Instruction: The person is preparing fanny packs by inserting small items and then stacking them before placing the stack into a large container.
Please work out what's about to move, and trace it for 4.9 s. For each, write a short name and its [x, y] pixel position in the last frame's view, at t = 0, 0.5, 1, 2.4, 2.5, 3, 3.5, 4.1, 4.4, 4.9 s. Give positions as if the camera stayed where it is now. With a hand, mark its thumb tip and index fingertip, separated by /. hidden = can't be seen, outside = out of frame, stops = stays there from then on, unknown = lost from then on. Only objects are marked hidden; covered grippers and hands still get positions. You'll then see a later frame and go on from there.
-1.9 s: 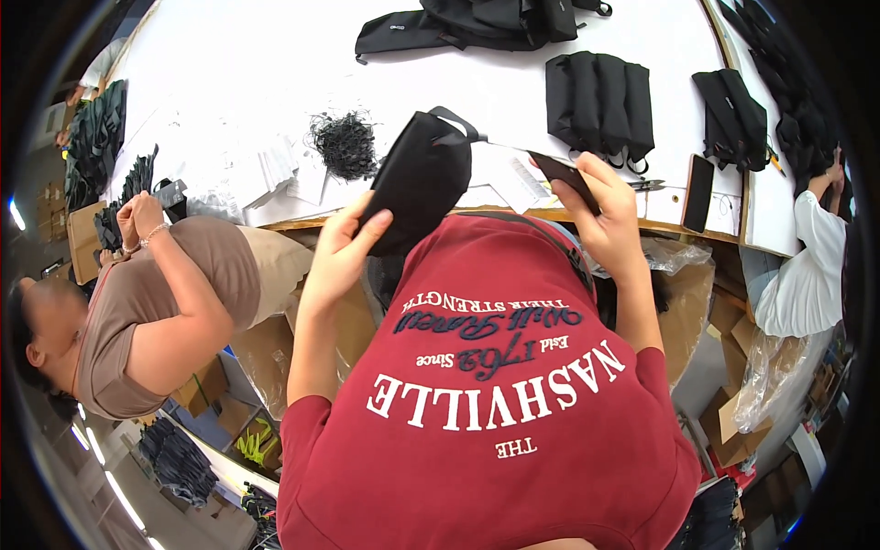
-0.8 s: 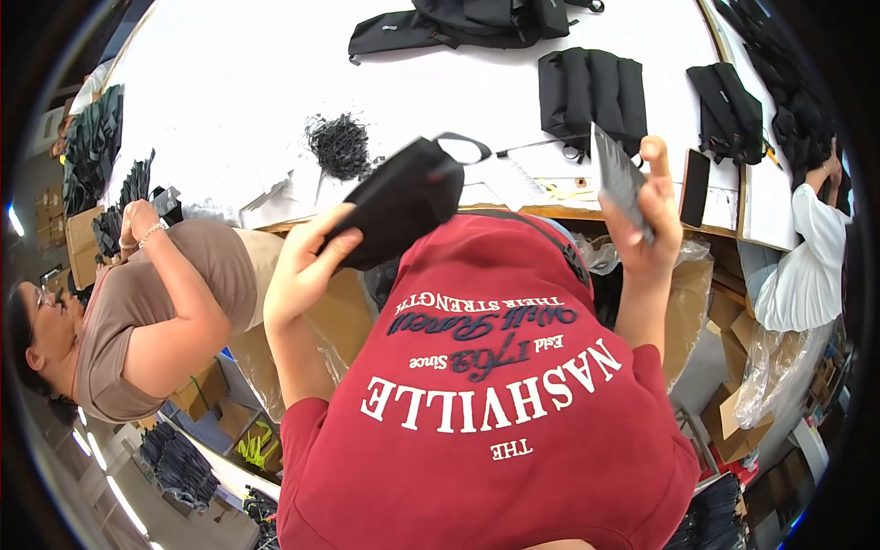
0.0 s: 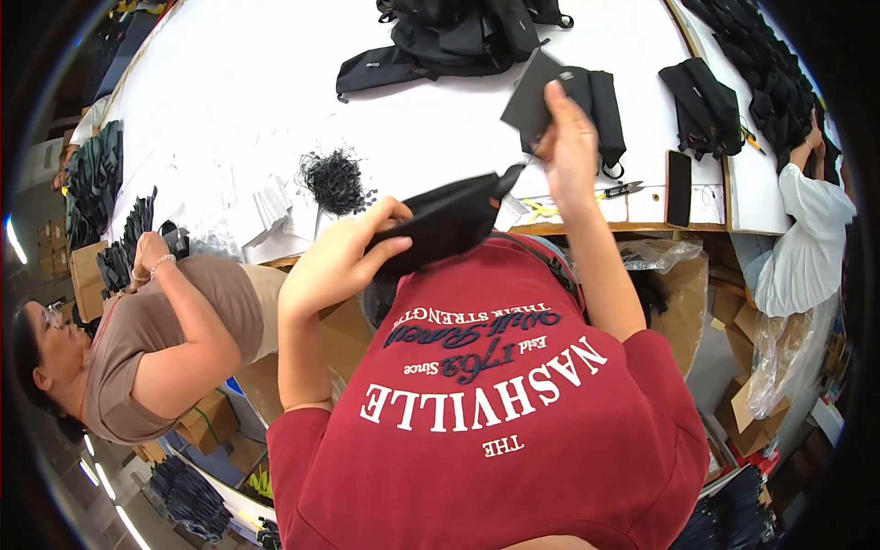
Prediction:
black zip pouch: [443, 224] [426, 214] [401, 157] [431, 164] [444, 187] [415, 173] [430, 140] [455, 194] [482, 192] [663, 102]
left hand: [405, 242]/[409, 225] [441, 224]/[444, 217] [342, 117]/[334, 112] [378, 124]/[390, 104] [407, 117]/[425, 98] [373, 62]/[400, 64] [344, 71]/[367, 60] [423, 189]/[411, 162] [426, 188]/[426, 184] [370, 206]/[368, 202]
right hand: [540, 93]/[544, 133] [476, 222]/[486, 202] [486, 205]/[501, 191] [502, 146]/[500, 134] [476, 119]/[469, 91] [470, 183]/[464, 174] [495, 167]/[496, 130] [521, 185]/[506, 140] [545, 192]/[533, 170] [643, 148]/[657, 129]

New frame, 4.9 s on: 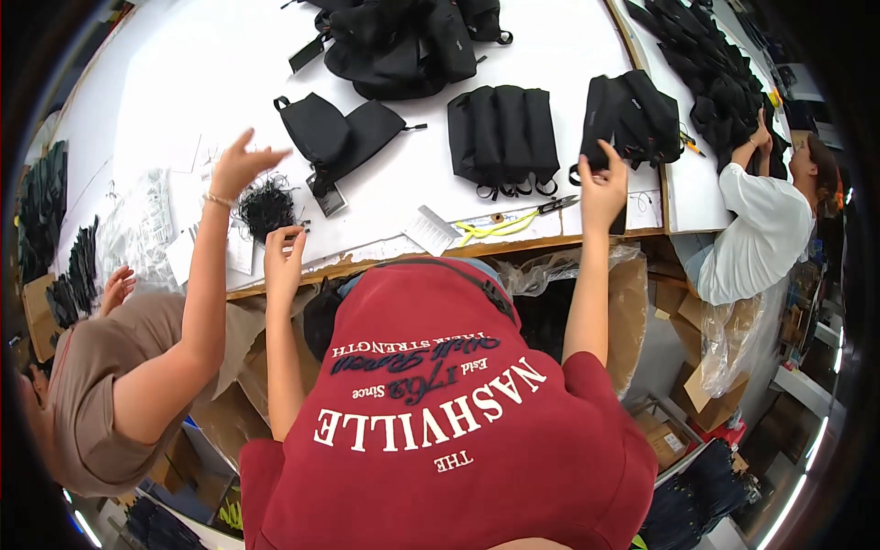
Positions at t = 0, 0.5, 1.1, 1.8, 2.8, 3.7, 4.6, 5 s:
black zip pouch: [602, 124] [565, 135] stops
black zip pouch: [314, 128] [314, 128] [427, 180] [403, 193] [397, 267] [391, 279] [397, 281] [401, 251]
dark card hang tag: [329, 198] hidden hidden [516, 131] [604, 171] [626, 183] [582, 155] [527, 157]
left hand: [304, 235]/[302, 230] [327, 173]/[302, 156] [392, 269]/[392, 232] [372, 229]/[358, 217] [377, 307]/[380, 293] [378, 316]/[382, 300] [386, 319]/[389, 303] [393, 295]/[394, 276]
right hand: [579, 162]/[594, 144] [574, 171]/[577, 143] [442, 149]/[413, 157] [418, 224]/[447, 173] [624, 147]/[557, 109] [677, 175]/[651, 195] [616, 141]/[572, 141] [524, 157]/[503, 164]

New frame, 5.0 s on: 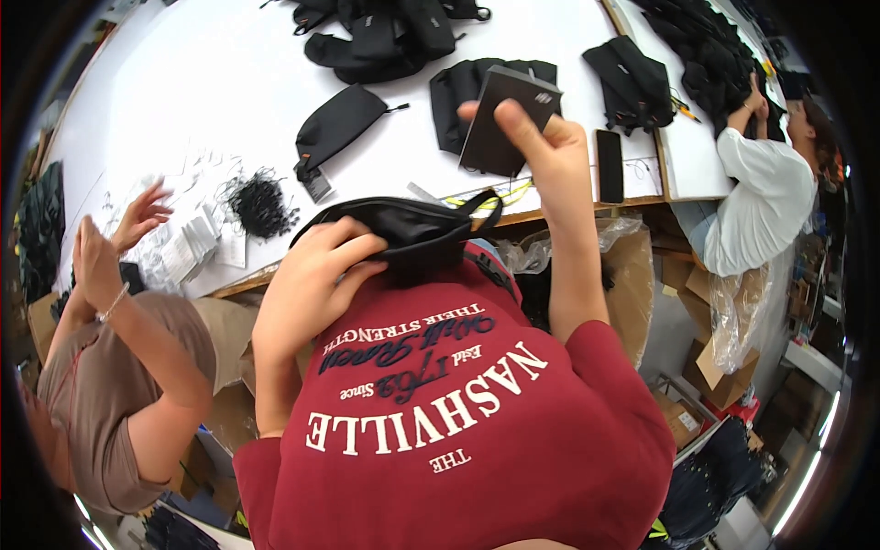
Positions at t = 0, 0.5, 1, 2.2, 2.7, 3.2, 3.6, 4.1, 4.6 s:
black zip pouch: [392, 234] [406, 230] [398, 225] [327, 146] [381, 202] [374, 224] [374, 228] [380, 209] [310, 175]
left hand: [376, 271]/[376, 251] [394, 243]/[394, 230] [253, 156]/[242, 150] [271, 132]/[302, 113] [350, 138]/[370, 130] [373, 130]/[397, 134] [382, 140]/[397, 140] [358, 105]/[379, 116] [275, 80]/[296, 91]
right hand: [496, 112]/[477, 124] [426, 242]/[448, 218] [443, 246]/[464, 225] [405, 176]/[427, 194] [399, 148]/[402, 107] [406, 132]/[408, 117] [420, 144]/[423, 134] [395, 148]/[402, 139] [369, 256]/[371, 245]

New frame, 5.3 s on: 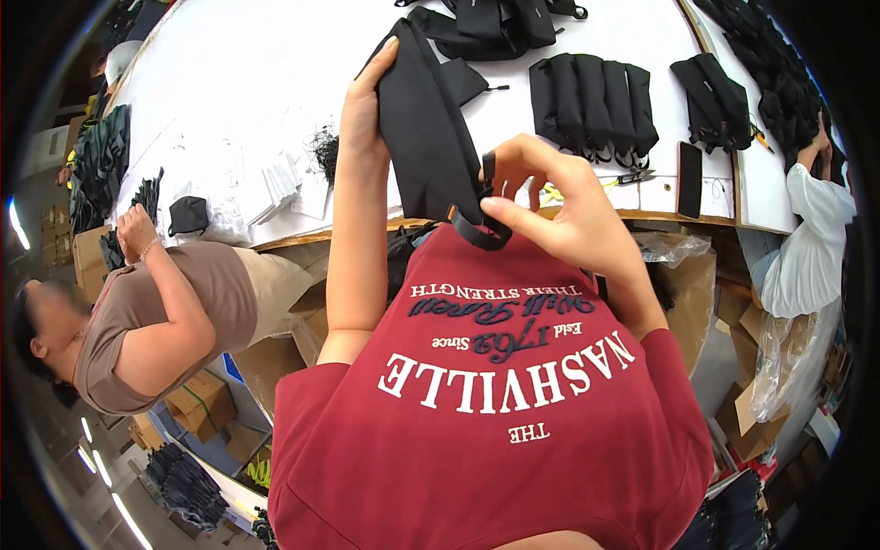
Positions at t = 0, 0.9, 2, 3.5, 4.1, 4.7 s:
black zip pouch: [426, 131] [446, 143] [387, 111] [380, 104] [491, 173] [684, 95]
left hand: [386, 48]/[408, 45] [425, 177]/[448, 165] [414, 175]/[405, 112] [421, 151]/[403, 114] [440, 194]/[430, 139] [380, 141]/[384, 133]
right hand: [494, 205]/[498, 192] [487, 216]/[487, 202] [491, 247]/[478, 228] [501, 200]/[517, 136] [539, 199]/[534, 158] [674, 147]/[695, 132]

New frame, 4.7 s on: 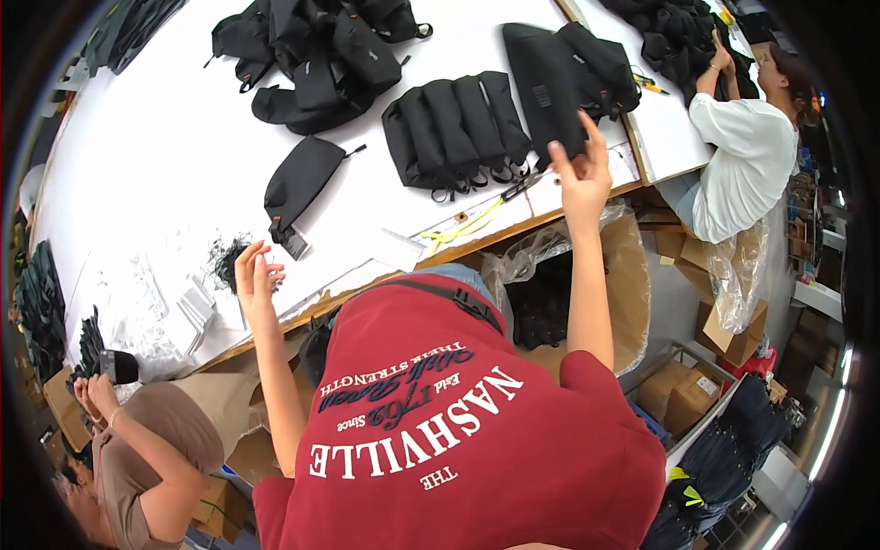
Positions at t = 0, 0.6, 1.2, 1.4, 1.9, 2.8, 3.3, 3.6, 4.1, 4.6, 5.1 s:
black zip pouch: [505, 114] [505, 114] [505, 114] [505, 114] [505, 114] [505, 114] [518, 97] [487, 107] [448, 109] stops
black zip pouch: [546, 94] [532, 82] [532, 82] [532, 82] [532, 82] [532, 82] [532, 82] [532, 82] [535, 93] [468, 110] [468, 110]
black zip pouch: [401, 142] [401, 142] [368, 152] [367, 157] [365, 148] stops
black zip pouch: [422, 135] [422, 135] [436, 119] [415, 142] [401, 153] [389, 131] stops
black zip pouch: [450, 128] [450, 128] [450, 128] [450, 128] [477, 111] [423, 139] [408, 121] stops
black zip pouch: [477, 121] [477, 121] [477, 121] [477, 121] [477, 121] [490, 118] [454, 115] [428, 114] stops
black zip pouch: [605, 66] [605, 66] [605, 66] [605, 66] [605, 66] [605, 66] [605, 66] [605, 66] [605, 66] [605, 66] [572, 57]
left hand: [260, 257]/[262, 243] [379, 195]/[371, 185] [382, 170]/[345, 143] [382, 163]/[354, 133] [408, 155]/[387, 125] [428, 161]/[436, 129] unknown
right hand: [548, 152]/[568, 125] [564, 156]/[565, 117] [437, 149]/[447, 112] [432, 143]/[433, 120] [475, 145]/[488, 112] [508, 129]/[515, 101] [516, 133]/[534, 105] [497, 136]/[510, 121] [538, 133]/[554, 98] [520, 128]/[532, 98] [571, 93]/[589, 75]

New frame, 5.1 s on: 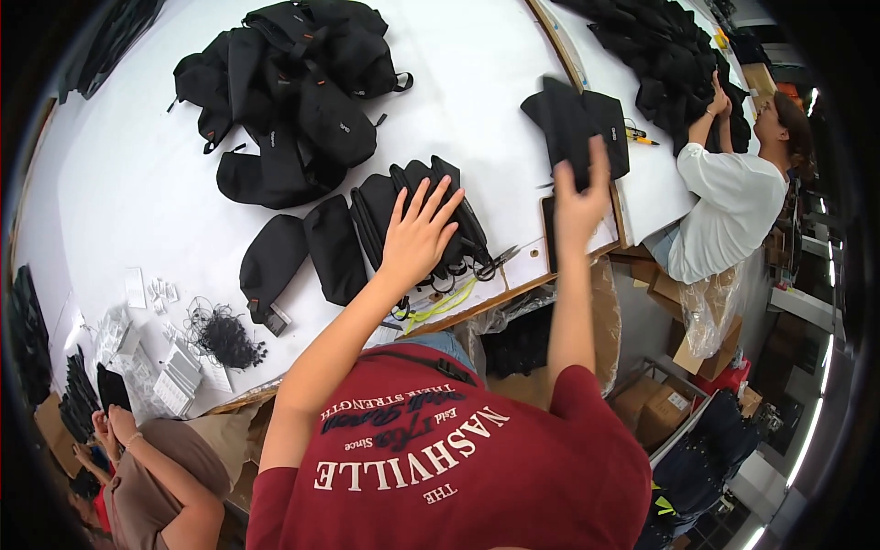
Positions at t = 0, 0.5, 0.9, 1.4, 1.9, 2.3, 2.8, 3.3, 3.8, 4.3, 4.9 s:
black zip pouch: [425, 192] [425, 192] [425, 192] [425, 192] [425, 192] [425, 192] [425, 192] [425, 192] [425, 214] [419, 223] [294, 433]
black zip pouch: [457, 203] [457, 203] [457, 203] [457, 203] [457, 203] [457, 203] [457, 203] [457, 203] [448, 208] [434, 218] [309, 416]
black zip pouch: [335, 249] [335, 249] [335, 249] [335, 249] [335, 249] [335, 249] [335, 249] [335, 249] [337, 237] [348, 225] [249, 459]
black zip pouch: [364, 227] [364, 227] [364, 227] [364, 227] [364, 227] [364, 227] [364, 227] [364, 227] [364, 245] [368, 240] [262, 454]
black zip pouch: [381, 213] [381, 213] [381, 213] [381, 213] [381, 213] [381, 213] [381, 213] [381, 213] [384, 231] [386, 231] [272, 445]
black zip pouch: [401, 199] [401, 199] [401, 199] [401, 199] [401, 199] [401, 199] [401, 199] [401, 199] [406, 223] [407, 228] [284, 433]
black zip pouch: [567, 126] [512, 151] [463, 176] [463, 176] [463, 176] [463, 176] [463, 176] [463, 176] [464, 198] [446, 213] [318, 421]
black zip pouch: [539, 113] [564, 129] [513, 151] [483, 180] [471, 161] [471, 161] [471, 161] [471, 161] [474, 193] [454, 214] [317, 447]
black zip pouch: hidden hidden [563, 136] [570, 133] [526, 166] [519, 160] [522, 172] [538, 180] [519, 176] [497, 186] [404, 286]
black zip pouch: [609, 135] [609, 135] [609, 135] [609, 135] [609, 135] [609, 135] [615, 119] [552, 160] [516, 175] [492, 193] [336, 453]
right hand: [560, 166]/[581, 144] [568, 161]/[582, 122] [529, 195]/[531, 165] [552, 164]/[582, 135] [523, 195]/[550, 163] [529, 185]/[536, 168] [613, 152]/[632, 122] [558, 198]/[558, 179] [523, 193]/[523, 181] [486, 215]/[487, 207] [410, 374]/[411, 315]

